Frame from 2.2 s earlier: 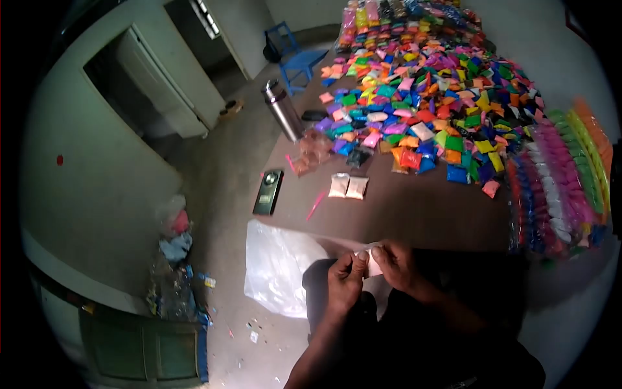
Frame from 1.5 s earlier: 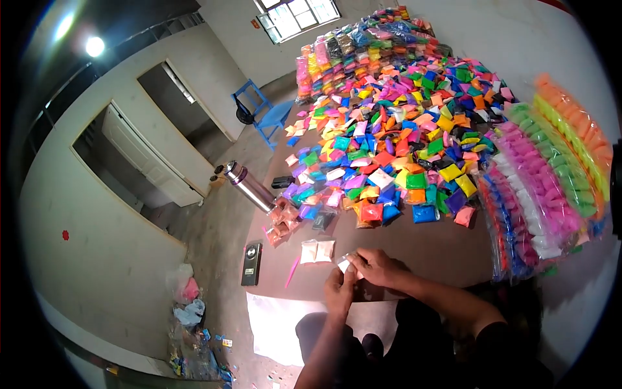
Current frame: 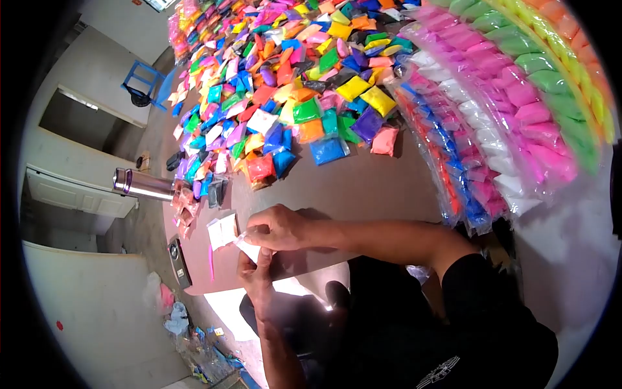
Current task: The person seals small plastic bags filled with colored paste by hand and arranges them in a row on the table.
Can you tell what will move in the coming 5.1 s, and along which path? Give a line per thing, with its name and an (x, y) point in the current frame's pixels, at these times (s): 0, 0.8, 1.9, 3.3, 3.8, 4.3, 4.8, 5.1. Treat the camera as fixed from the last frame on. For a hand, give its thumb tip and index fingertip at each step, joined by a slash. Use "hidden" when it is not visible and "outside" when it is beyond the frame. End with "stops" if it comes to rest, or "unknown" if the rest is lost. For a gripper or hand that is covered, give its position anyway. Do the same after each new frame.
small zip bag of pale peach paste: (249, 249) (254, 245) (266, 257) (251, 247) (253, 243) stops
left hand: (265, 244)/(263, 239) (270, 249)/(266, 242) (244, 251)/(254, 254) (251, 249)/(263, 253) (251, 249)/(263, 256) (258, 248)/(265, 246) (255, 247)/(266, 250) (252, 247)/(262, 248)

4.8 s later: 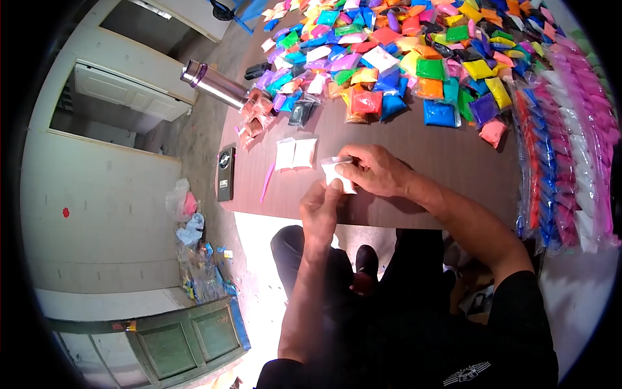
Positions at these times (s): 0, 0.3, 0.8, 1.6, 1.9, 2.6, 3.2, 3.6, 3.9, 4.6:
small zip bag of pale peach paste: (336, 174) (339, 179) (342, 188) (342, 188) (341, 185) (343, 180) (362, 204) (362, 204) (364, 205) (368, 205)
pink plastic sculpting tool: (266, 182) (266, 182) (266, 182) (266, 182) (266, 182) (266, 182) (266, 180) (265, 180) (357, 198) (368, 196)
left hand: (337, 180)/(345, 188) (332, 179)/(341, 184) (328, 180)/(337, 187) (337, 185)/(341, 184) (341, 185)/(344, 181) (343, 185)/(347, 180) (267, 185)/(260, 183) (260, 189)/(262, 189) (346, 203)/(343, 200) (359, 196)/(356, 195)
right hand: (341, 168)/(342, 165) (341, 172)/(342, 169) (343, 177)/(345, 174) (342, 172)/(344, 176) (341, 169)/(343, 174) (345, 159)/(341, 158) (380, 202)/(382, 186) (375, 223)/(369, 211) stops

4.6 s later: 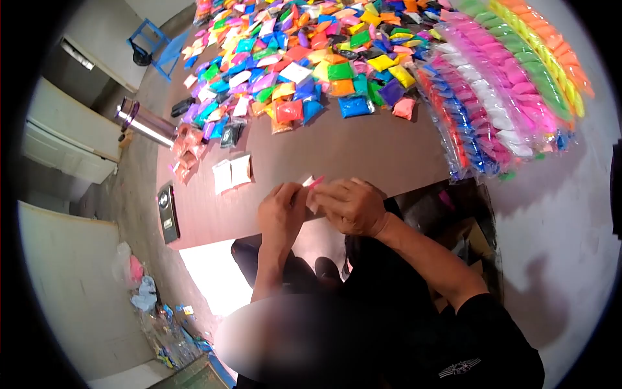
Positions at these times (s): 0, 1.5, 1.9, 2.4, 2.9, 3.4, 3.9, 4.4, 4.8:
pink plastic sculpting tool: (310, 189) (288, 189) (306, 185) (305, 192) (285, 189) (302, 173) (294, 189) (304, 191) (301, 189)
left hand: (302, 189)/(299, 190) (282, 194)/(279, 197) (299, 188)/(295, 191) (297, 197)/(294, 200) (279, 199)/(277, 202) (294, 177)/(290, 180) (286, 198)/(282, 201) (294, 200)/(292, 203) (293, 199)/(288, 198)

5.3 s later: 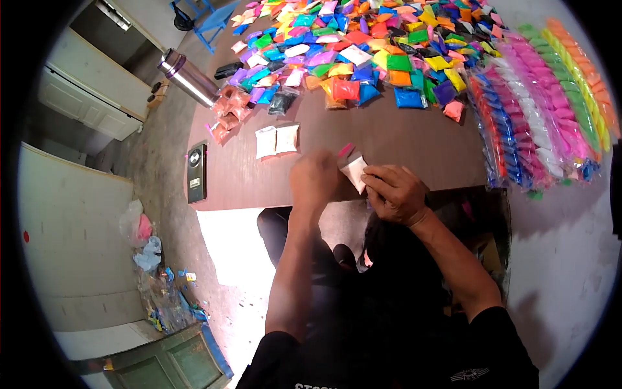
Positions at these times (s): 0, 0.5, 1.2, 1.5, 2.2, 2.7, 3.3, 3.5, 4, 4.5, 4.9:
pink plastic sculpting tool: (343, 153) (333, 166) (329, 170) (357, 171) (355, 169) (356, 176) (356, 177) (346, 173) (354, 188) (356, 192) (335, 188)
left hand: (333, 156)/(328, 159) (326, 169)/(323, 170) (324, 174)/(319, 176) (349, 176)/(345, 178) (345, 174)/(340, 175) (345, 184)/(340, 185) (348, 187)/(343, 189) (334, 181)/(329, 183) (344, 198)/(338, 199) (350, 202)/(344, 202) (335, 200)/(329, 201)

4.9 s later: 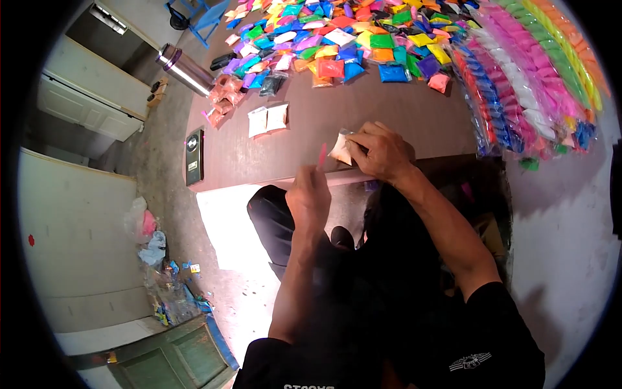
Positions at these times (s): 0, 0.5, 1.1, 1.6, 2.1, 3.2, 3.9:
small zip bag of pale peach paste: (342, 148) (342, 148) (339, 150) (332, 151) (334, 150) hidden (330, 153)
pink plastic sculpting tool: (322, 158) (317, 162) (332, 164) hidden hidden hidden (303, 160)
left hand: (321, 169)/(316, 171) (317, 173)/(313, 175) (326, 172)/(323, 173) (319, 171)/(316, 174) (314, 169)/(311, 171) (317, 153)/(316, 147) (297, 171)/(293, 175)
right hand: (354, 143)/(351, 139) (353, 141)/(352, 141) (353, 145)/(354, 141) (348, 158)/(348, 138) (349, 161)/(350, 140) (349, 169)/(348, 139) (345, 165)/(347, 151)

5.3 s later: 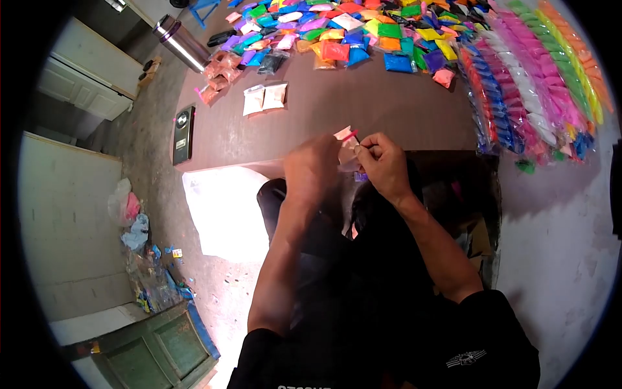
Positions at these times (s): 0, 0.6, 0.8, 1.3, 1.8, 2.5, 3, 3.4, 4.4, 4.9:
small zip bag of pale peach paste: (347, 146) (345, 146) (344, 146) (344, 146) (346, 144) (344, 143) (341, 132) (337, 130) (289, 92) (290, 91)
pink plastic sculpting tool: (346, 138) (339, 138) (338, 142) (339, 147) (328, 148) (281, 141) (237, 126) (228, 121) stops
left hand: (333, 144)/(329, 144) (329, 147)/(324, 148) (330, 152)/(324, 153) (331, 157)/(325, 160) (324, 156)/(317, 159) (277, 151)/(273, 156) (235, 135)/(233, 141) (226, 130)/(227, 134) stops
right hand: (358, 147)/(362, 147) (360, 148)/(363, 149) (359, 147)/(363, 150) (359, 146)/(362, 148) (360, 144)/(361, 145) (359, 141)/(362, 143) (348, 144)/(351, 133) (348, 139)/(343, 128) (306, 92)/(295, 86) (309, 87)/(298, 80)

